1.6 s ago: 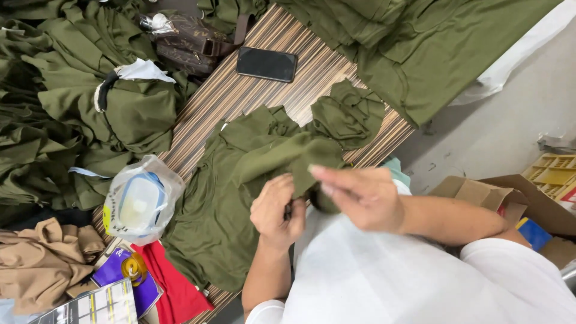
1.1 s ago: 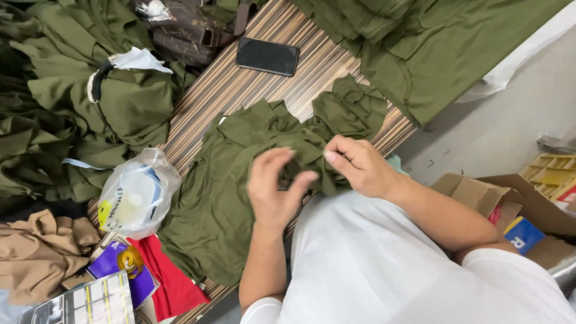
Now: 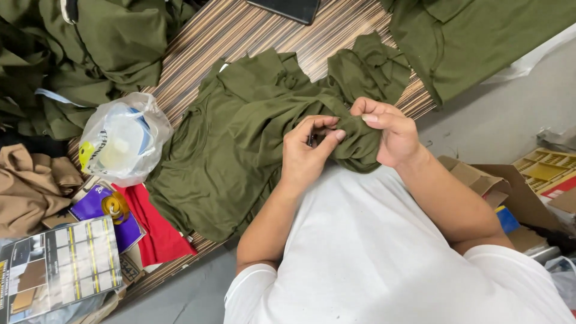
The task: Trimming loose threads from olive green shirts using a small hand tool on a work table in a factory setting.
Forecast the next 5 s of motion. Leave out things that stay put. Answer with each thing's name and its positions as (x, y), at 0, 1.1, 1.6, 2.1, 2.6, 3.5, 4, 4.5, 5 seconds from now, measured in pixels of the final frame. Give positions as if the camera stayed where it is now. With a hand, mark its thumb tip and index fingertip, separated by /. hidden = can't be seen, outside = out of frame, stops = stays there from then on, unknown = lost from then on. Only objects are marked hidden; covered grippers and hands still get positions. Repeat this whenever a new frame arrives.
small blue thread snips: (313, 139) (341, 148) (339, 144) (337, 145) (335, 142) (328, 155) (326, 155) (322, 156) (300, 154)
left hand: (343, 134)/(336, 123) (350, 146)/(339, 120) (347, 146)/(338, 120) (345, 146)/(335, 121) (344, 143)/(332, 119) (342, 149)/(332, 127) (341, 147)/(330, 126) (340, 148)/(328, 128) (316, 148)/(300, 128)
right hand: (366, 121)/(355, 120) (357, 110)/(351, 117) (357, 113)/(350, 120) (355, 114)/(348, 121) (357, 120)/(351, 126) (343, 132)/(341, 136) (341, 136)/(339, 139) (339, 138)/(337, 132) (342, 141)/(335, 129)

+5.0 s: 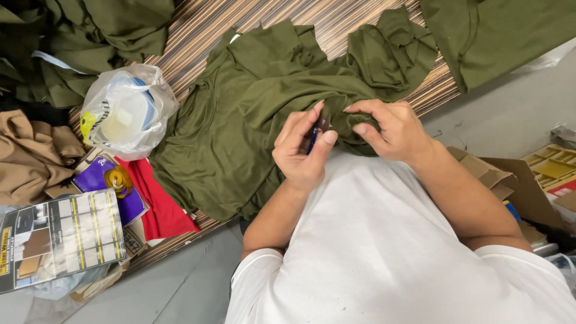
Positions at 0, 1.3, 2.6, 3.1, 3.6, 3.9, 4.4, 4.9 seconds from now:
small blue thread snips: (314, 135) (305, 108) (321, 110) (325, 119) (318, 119) (264, 118) (335, 112) (340, 111)
left hand: (332, 130)/(316, 107) (322, 107)/(319, 85) (336, 109)/(337, 112) (348, 119)/(349, 96) (340, 113)/(341, 126) (271, 92)/(278, 107) (355, 114)/(364, 96) (360, 114)/(362, 112)
right hand: (359, 123)/(352, 111) (362, 105)/(362, 108) (358, 120)/(357, 131) (359, 115)/(358, 124) (352, 121)/(351, 127) (377, 110)/(372, 114) (386, 107)/(370, 112) (379, 109)/(361, 98)

